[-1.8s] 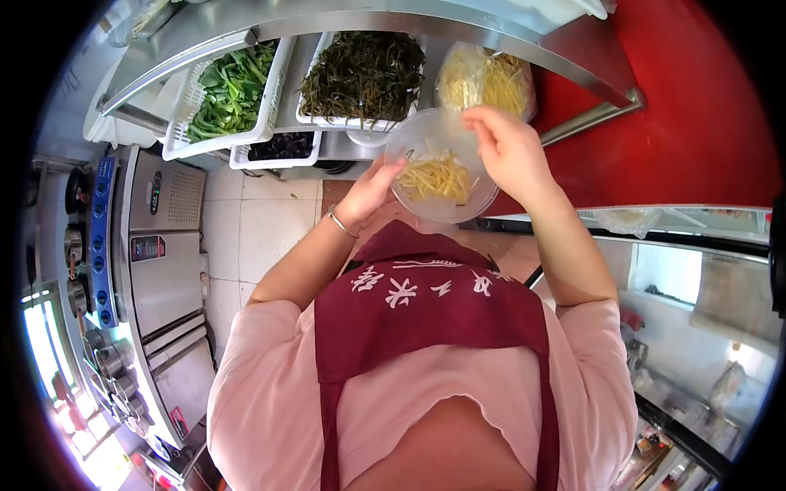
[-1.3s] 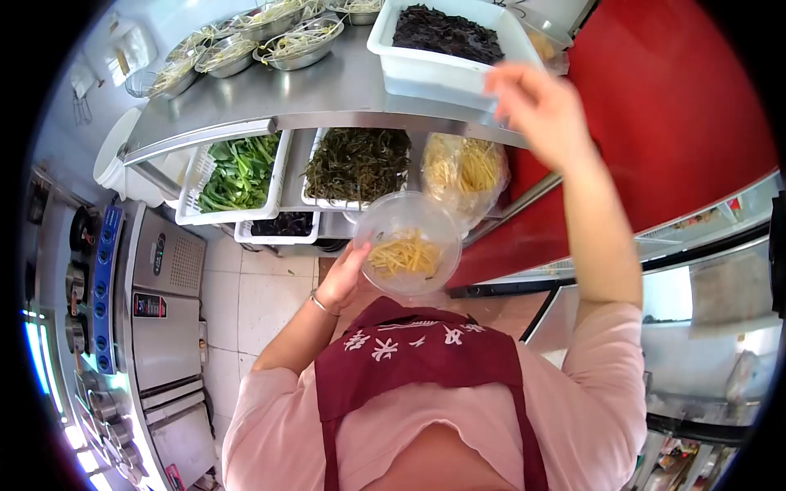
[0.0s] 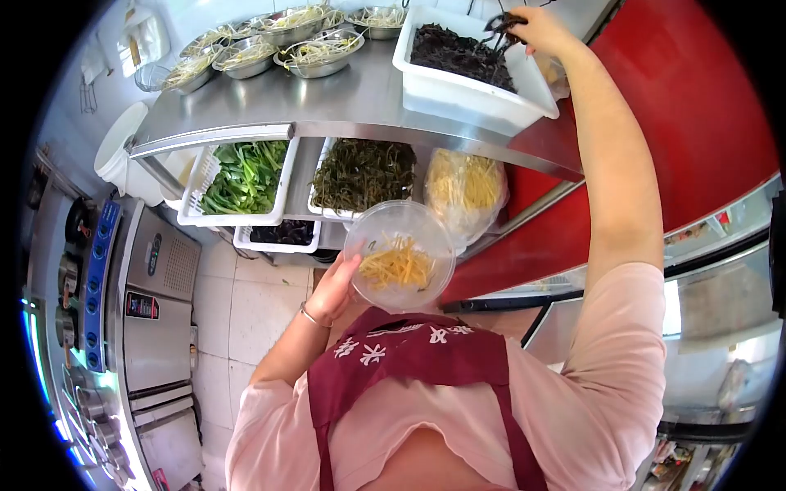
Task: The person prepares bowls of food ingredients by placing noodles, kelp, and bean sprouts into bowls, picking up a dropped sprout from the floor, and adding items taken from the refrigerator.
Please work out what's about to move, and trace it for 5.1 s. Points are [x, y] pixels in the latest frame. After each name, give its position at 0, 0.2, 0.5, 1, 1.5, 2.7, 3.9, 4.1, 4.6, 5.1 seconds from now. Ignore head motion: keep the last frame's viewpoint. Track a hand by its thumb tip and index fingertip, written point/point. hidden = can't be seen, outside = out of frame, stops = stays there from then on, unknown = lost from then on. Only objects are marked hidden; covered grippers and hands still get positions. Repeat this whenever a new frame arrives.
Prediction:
clear plastic bowl: [399, 255] [402, 258] [398, 260] [375, 271] [358, 271] [347, 261] [353, 254] [348, 252] stops
bunch of yellow noodle strips: [397, 266] [398, 268] [395, 270] [373, 284] [355, 281] [343, 274] [339, 269] [334, 268] [329, 267] [337, 264]
clump of black fungus strips: [501, 27] [509, 31] [503, 64] hidden hidden hidden hidden hidden hidden hidden
bunch of green kelp strips: hidden hidden hidden hidden hidden hidden [351, 260] [341, 258] [339, 259] [336, 249]
left hand: [356, 250]/[367, 238] [358, 252]/[369, 241] [356, 254]/[368, 242] [338, 270]/[347, 263] [325, 270]/[333, 263] [316, 262]/[325, 261] [325, 254]/[333, 252] [321, 253]/[328, 249] [317, 255]/[320, 250] [314, 252]/[320, 249]
right hand: [510, 30]/[509, 30] [513, 31]/[507, 30] [515, 51]/[504, 39] [410, 146]/[398, 141] [365, 182]/[370, 157] [361, 135]/[365, 132] [357, 272]/[348, 261] [349, 257]/[346, 245] [328, 224]/[329, 221] [345, 213]/[344, 224]

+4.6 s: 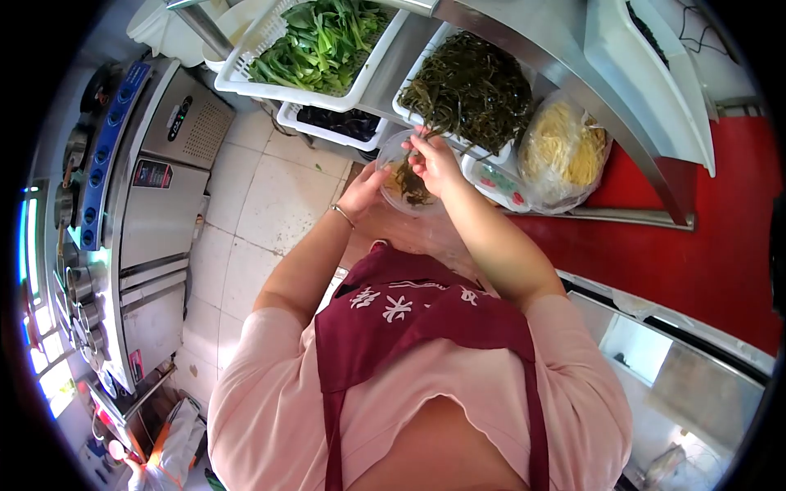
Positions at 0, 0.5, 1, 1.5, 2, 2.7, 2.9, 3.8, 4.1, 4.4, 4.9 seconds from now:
clear plastic bowl: [418, 172] [421, 172] [424, 171] [425, 170] [427, 169] [428, 171] [427, 172] [421, 180] [424, 185] [421, 192] [436, 196]
bunch of yellow noodle strips: [394, 182] [406, 183] [414, 183] [413, 182] [415, 181] [407, 186] [420, 187] [420, 189] [422, 194] [418, 200] [429, 207]
bunch of green kelp strips: [413, 179] [424, 173] [423, 173] [422, 173] [425, 173] [419, 178] [419, 183] [413, 191] [415, 195] [413, 200] [426, 205]
bunch of green kelp strips: hidden hidden hidden hidden hidden [422, 167] [418, 171] [409, 177] [412, 182] [411, 186] [424, 186]
left hand: [386, 165]/[387, 157] [385, 161]/[389, 157] [389, 159]/[396, 158] [388, 156]/[398, 156] [389, 156]/[399, 156] [392, 159]/[405, 160] [391, 159]/[402, 157] [387, 170]/[396, 163] [388, 174]/[395, 163] [383, 181]/[395, 169] [398, 180]/[411, 171]
right hand: [414, 134]/[414, 131] [452, 134]/[444, 146] [500, 71]/[483, 78] [533, 31]/[527, 24] [551, 29]/[550, 25] [439, 198]/[433, 181] [444, 170]/[442, 164] [485, 108]/[474, 109] [506, 79]/[507, 60] [476, 107]/[478, 95] [449, 196]/[448, 194]

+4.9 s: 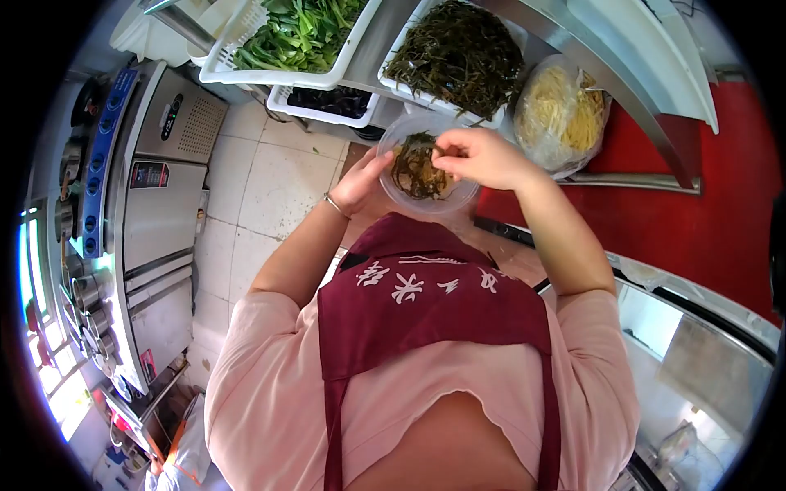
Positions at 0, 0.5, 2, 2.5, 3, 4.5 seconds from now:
bunch of yellow noodle strips: [421, 176] [422, 172] [403, 175] [415, 170] [417, 172] [424, 169]
long kelp strand: [432, 152] [479, 125] [422, 172] [454, 149] [492, 139] [476, 121]
right hand: [439, 161]/[438, 159] [533, 129]/[523, 118] [426, 187]/[430, 175] [464, 158]/[457, 146] [514, 136]/[505, 117] [495, 122]/[477, 111]

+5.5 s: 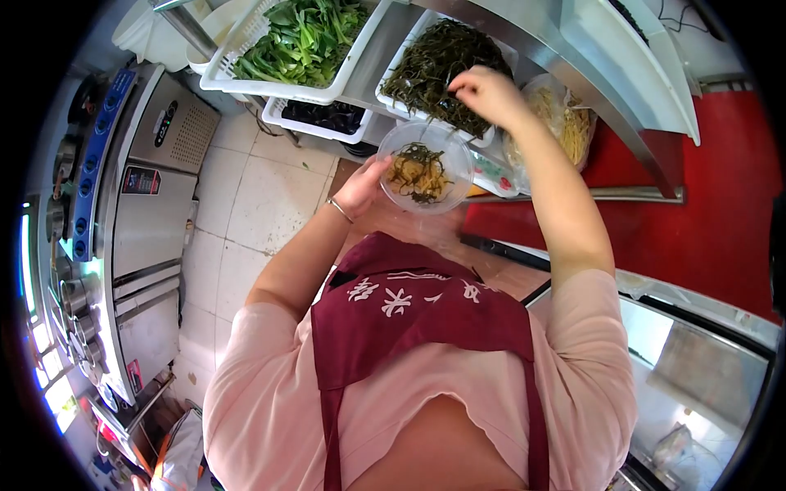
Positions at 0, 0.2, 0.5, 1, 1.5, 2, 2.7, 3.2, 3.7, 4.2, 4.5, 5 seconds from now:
clear plastic bowl: [426, 168] [426, 168] [423, 171] [400, 167] [399, 162] [440, 184] [602, 314] [622, 316] [639, 322] [646, 317] stops
bunch of yellow noodle strips: [419, 178] [419, 178] [416, 181] [394, 177] [394, 172] [436, 188] [596, 317] [618, 318] [636, 324] [641, 321] [644, 323] [648, 319]
bunch of green kelp strips: [420, 173] [420, 173] [417, 175] [395, 171] [395, 167] [434, 193] [598, 315] [619, 317] [637, 321] [641, 320] [644, 322] [648, 319]
bunch of green kelp strips: [419, 157] [419, 157] [416, 159] [392, 156] [394, 153] [438, 172] [606, 308] [626, 308] [645, 312] [649, 311] stops
long kelp strand: [445, 101] [437, 109] [466, 69] hidden hidden hidden hidden hidden hidden hidden hidden hidden
pale meatball: hidden hidden hidden hidden hidden hidden hidden hidden [700, 268] [703, 309] [645, 308] [648, 305]
left hand: [388, 154]/[398, 151] [388, 155]/[397, 151] [385, 157]/[394, 152] [359, 159]/[369, 154] [360, 153]/[374, 148] [403, 168]/[415, 161] [609, 290]/[605, 296] [627, 300]/[622, 294] [647, 304]/[640, 294] [654, 300]/[645, 292] [655, 305]/[646, 294] [658, 306]/[647, 289]
right hand: [461, 91]/[451, 82] [444, 118]/[432, 114] [479, 49]/[479, 49] [406, 76]/[411, 71] [451, 45]/[455, 44] [479, 173]/[474, 162] [646, 309]/[647, 302] [672, 319]/[678, 313] [701, 275]/[701, 264] [702, 315]/[706, 303] [723, 237]/[722, 227] [712, 184]/[712, 180]

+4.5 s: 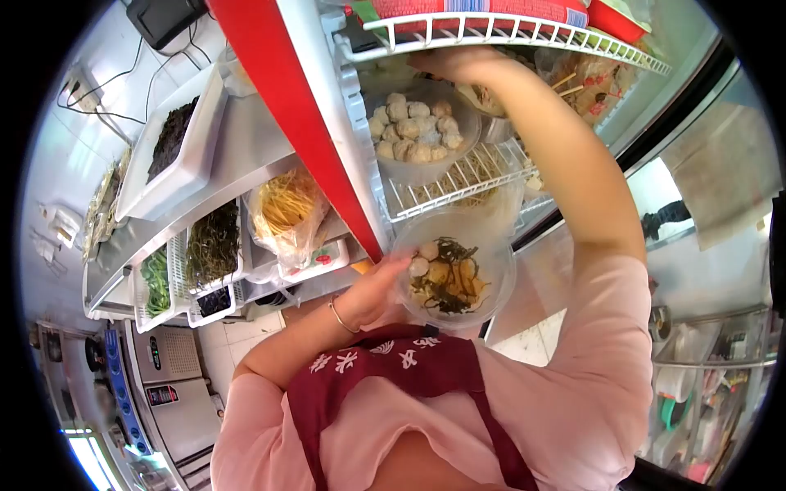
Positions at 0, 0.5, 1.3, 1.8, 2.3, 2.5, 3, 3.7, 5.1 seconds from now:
clear plastic bowl: [453, 269] [457, 263] [459, 266] [460, 268] [447, 283] [444, 290] [478, 283] [495, 265] [465, 285]
bunch of yellow noodle strips: [450, 280] [452, 270] [455, 272] [459, 274] [447, 292] [441, 299] [478, 297] [497, 279] [462, 297]
bunch of green kelp strips: [447, 279] [451, 270] [455, 272] [459, 280] [443, 294] [436, 298] [475, 297] [494, 279] [457, 299]
bunch of green kelp strips: [452, 257] [455, 248] [460, 249] [466, 256] [456, 274] [451, 280] [487, 280] [501, 259] [470, 279]
pale meatball: [419, 266] [423, 258] [426, 259] [429, 261] [416, 275] [413, 278] [449, 280] [471, 266] [434, 280]
white vegetable slice: hidden hidden hidden [470, 216] [436, 256] [434, 262] [470, 260] [483, 246] [455, 262]
left hand: [407, 256]/[422, 246] [415, 251]/[424, 237] [413, 250]/[425, 240] [415, 248]/[434, 242] [405, 262]/[424, 254] [403, 266]/[424, 258] [440, 263]/[460, 261] [464, 250]/[475, 250] [426, 267]/[444, 265]
right hand: [410, 60]/[414, 52] [385, 45]/[392, 40] [443, 30]/[441, 26] [484, 185]/[469, 184] [532, 189]/[525, 181] [556, 239]/[549, 240] [584, 215]/[579, 211] [590, 162]/[592, 148] [486, 340]/[483, 336]

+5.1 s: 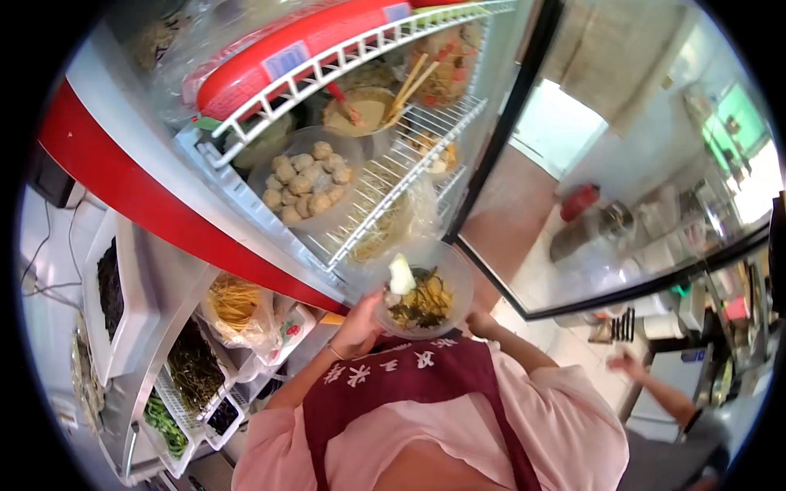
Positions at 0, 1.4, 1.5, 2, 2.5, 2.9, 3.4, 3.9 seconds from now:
right hand: [470, 321]/[466, 319] [464, 314]/[463, 312] [466, 316]/[464, 312] [471, 325]/[470, 324] [473, 320]/[472, 320] [471, 323]/[471, 322] [464, 300]/[464, 300] [454, 304]/[454, 303]

